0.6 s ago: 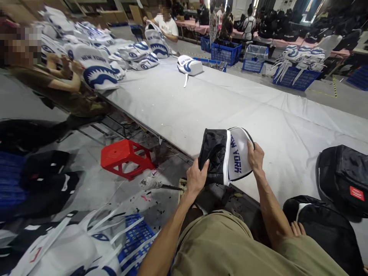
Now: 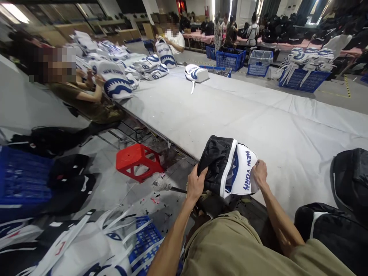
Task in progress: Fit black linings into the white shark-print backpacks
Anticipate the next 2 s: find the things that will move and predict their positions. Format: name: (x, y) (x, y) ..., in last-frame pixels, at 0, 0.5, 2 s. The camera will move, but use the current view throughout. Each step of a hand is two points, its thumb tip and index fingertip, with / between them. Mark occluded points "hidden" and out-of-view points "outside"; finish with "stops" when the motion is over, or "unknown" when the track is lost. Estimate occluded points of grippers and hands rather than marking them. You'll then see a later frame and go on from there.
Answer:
white shark-print backpack with black lining: (228, 166) (208, 203) (163, 188)
left hand: (207, 167)/(206, 168) (186, 176)/(186, 181) (144, 177)/(147, 188)
right hand: (255, 163)/(256, 161) (208, 184)/(199, 175) (144, 171)/(160, 166)

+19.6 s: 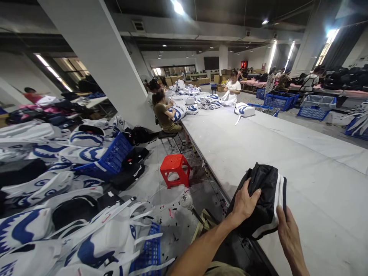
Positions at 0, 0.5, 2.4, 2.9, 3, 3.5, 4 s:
white shark-print backpack with black lining: (260, 201) (261, 194) (253, 202) (258, 202) (251, 201) (247, 203) (256, 238)
left hand: (259, 189)/(250, 177) (252, 185)/(248, 176) (233, 188)/(232, 181) (241, 195)/(238, 193) (237, 192)/(234, 190) (227, 186)/(225, 187) (232, 193)/(227, 199)
right hand: (277, 202)/(274, 199) (278, 202)/(267, 203) (282, 224)/(278, 235) (282, 193)/(277, 200) (278, 197)/(272, 205) (281, 222)/(279, 227) (260, 204)/(247, 188)

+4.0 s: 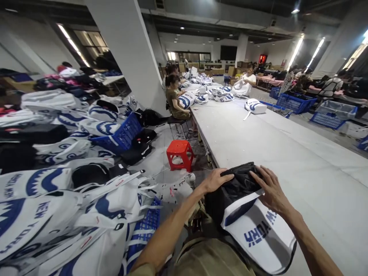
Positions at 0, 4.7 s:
white shark-print backpack with black lining: (250, 215) (196, 189)
right hand: (258, 190)/(249, 173) (212, 170)/(213, 180)

